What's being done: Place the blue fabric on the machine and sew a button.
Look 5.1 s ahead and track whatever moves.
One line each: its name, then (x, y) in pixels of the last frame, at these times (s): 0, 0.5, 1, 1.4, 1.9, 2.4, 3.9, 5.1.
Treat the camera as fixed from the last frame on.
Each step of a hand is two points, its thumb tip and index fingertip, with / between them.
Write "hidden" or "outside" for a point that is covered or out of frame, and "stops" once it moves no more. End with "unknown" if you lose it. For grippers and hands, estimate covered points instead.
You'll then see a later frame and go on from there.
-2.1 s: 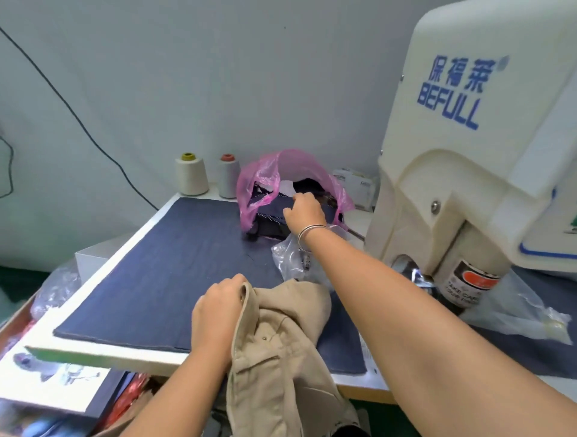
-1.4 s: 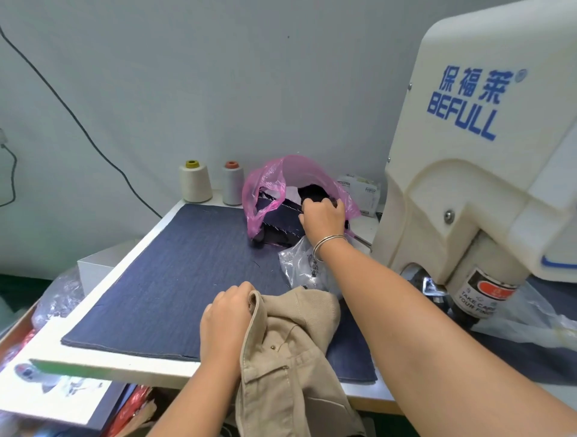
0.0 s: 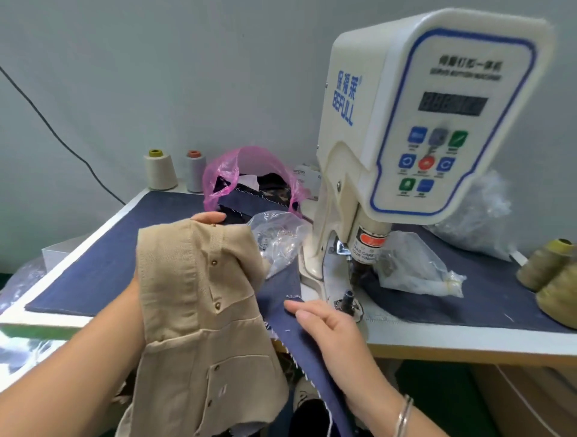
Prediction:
khaki shorts: hidden (220, 324) (230, 340) (239, 345) (239, 347) (231, 365) (311, 380) (325, 385)
blue denim fabric strip: (302, 347) (320, 333) (293, 307) (305, 309) (264, 250) (261, 307) (348, 336) (352, 317)
right hand: (294, 313)/(278, 306) (299, 269)/(285, 264) (273, 246)/(276, 265) (263, 274)/(279, 280) (259, 222)/(255, 224) (268, 307)/(277, 327) (332, 302)/(361, 314) (386, 318)/(389, 321)

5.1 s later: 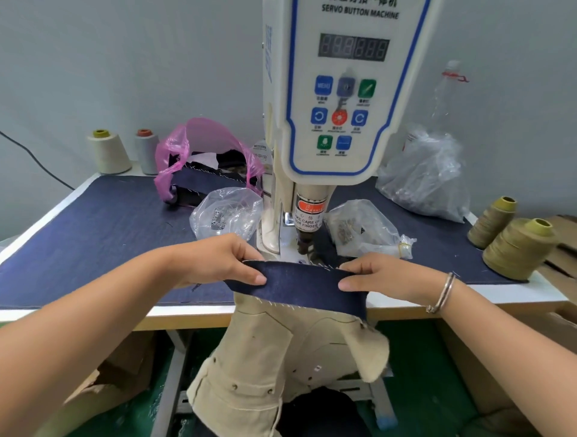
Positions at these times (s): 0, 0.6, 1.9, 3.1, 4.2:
khaki shorts: (275, 351) (284, 350) (260, 331) (254, 334) (260, 348)
blue denim fabric strip: (302, 286) (294, 288) (266, 268) (253, 268) (286, 300)
left hand: (262, 284)/(265, 291) (249, 288)/(239, 296) (202, 267)/(212, 268) (189, 263)/(196, 264) (228, 263)/(236, 266)
right hand: (334, 284)/(341, 287) (333, 274)/(339, 287) (322, 262)/(315, 246) (317, 262)/(316, 247) (355, 225)/(358, 219)

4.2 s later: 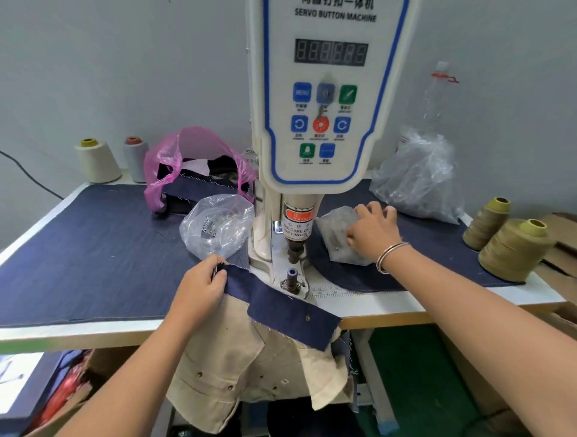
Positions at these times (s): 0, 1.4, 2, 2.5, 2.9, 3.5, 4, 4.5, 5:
khaki shorts: (252, 360) (250, 362) (251, 361) (251, 363) (251, 364) (249, 364) (240, 367) (229, 351) (235, 354)
blue denim fabric strip: (279, 309) (279, 311) (279, 312) (280, 312) (279, 314) (279, 313) (247, 312) (245, 310) (243, 307)
left hand: (219, 272)/(227, 275) (220, 275)/(229, 277) (218, 275)/(229, 277) (218, 275)/(229, 277) (220, 276)/(229, 277) (219, 276)/(230, 277) (226, 271)/(233, 280) (224, 278)/(225, 286) (229, 277)/(228, 284)
right hand: (348, 229)/(351, 223) (345, 279)/(348, 280) (338, 268)/(339, 271) (289, 265)/(284, 268) (292, 264)/(284, 266) (306, 281)/(287, 262) (222, 252)/(211, 241) (213, 235)/(210, 227) (207, 228)/(203, 220)

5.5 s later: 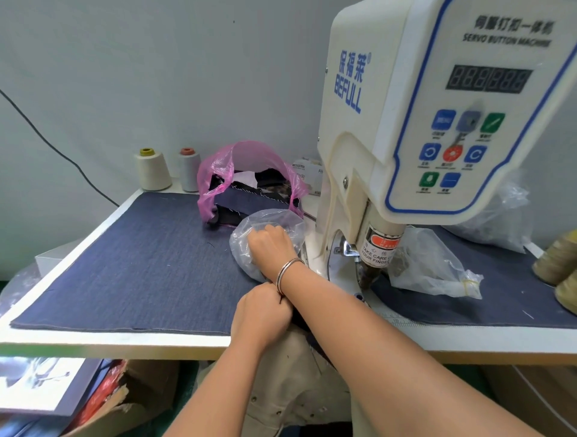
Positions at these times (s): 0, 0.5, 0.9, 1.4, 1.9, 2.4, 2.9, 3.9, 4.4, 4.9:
khaki shorts: (290, 383) (295, 386) (301, 395) (298, 395) (298, 397) (298, 396) (303, 406) (367, 382) (372, 385) (372, 385)
blue denim fabric strip: (311, 338) (316, 346) (330, 346) (336, 348) (337, 348) (337, 348) (346, 352) (375, 295) stops
small metal button backing: hidden (260, 245) (341, 306) (366, 288) (356, 291) (359, 293) hidden hidden hidden hidden
left hand: (281, 294)/(281, 305) (284, 295)/(281, 308) (279, 294)/(290, 298) (281, 295)/(292, 299) (281, 297)/(292, 301) (280, 297)/(292, 300) (327, 317)/(341, 321) (341, 294)/(339, 284) (342, 297)/(338, 284) (338, 299)/(335, 283)
right hand: (260, 241)/(255, 239) (269, 243)/(262, 242) (338, 312)/(339, 313) (363, 285)/(362, 283) (354, 292)/(353, 293) (363, 294)/(357, 290) (355, 341)/(354, 312) (401, 286)/(396, 292) (408, 288)/(401, 294) (407, 289)/(399, 295)

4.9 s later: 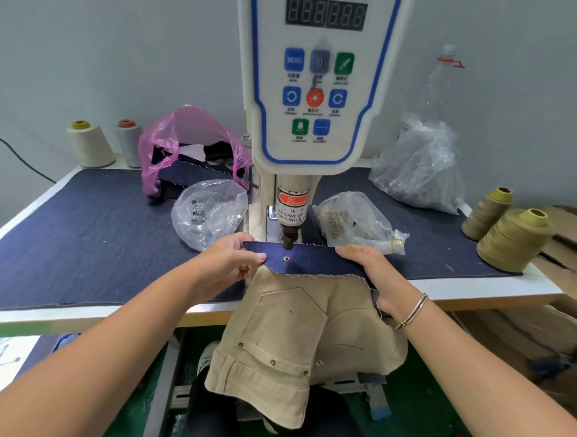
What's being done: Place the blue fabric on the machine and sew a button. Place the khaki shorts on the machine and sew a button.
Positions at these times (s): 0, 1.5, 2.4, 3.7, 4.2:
khaki shorts: (298, 338) (250, 345) (260, 324) stops
blue denim fabric strip: (305, 259) (196, 275) (157, 335) (140, 310) (139, 309)
small metal button cap: hidden hidden hidden (348, 205) (292, 252)
left hand: (266, 262)/(270, 249) (187, 259)/(198, 253) (206, 253)/(190, 267) (212, 258)/(204, 271) (212, 257)/(204, 270)
right hand: (333, 249)/(329, 255) (282, 281)/(263, 279) (372, 213)/(364, 213) (346, 206)/(350, 211) (288, 254)/(292, 258)

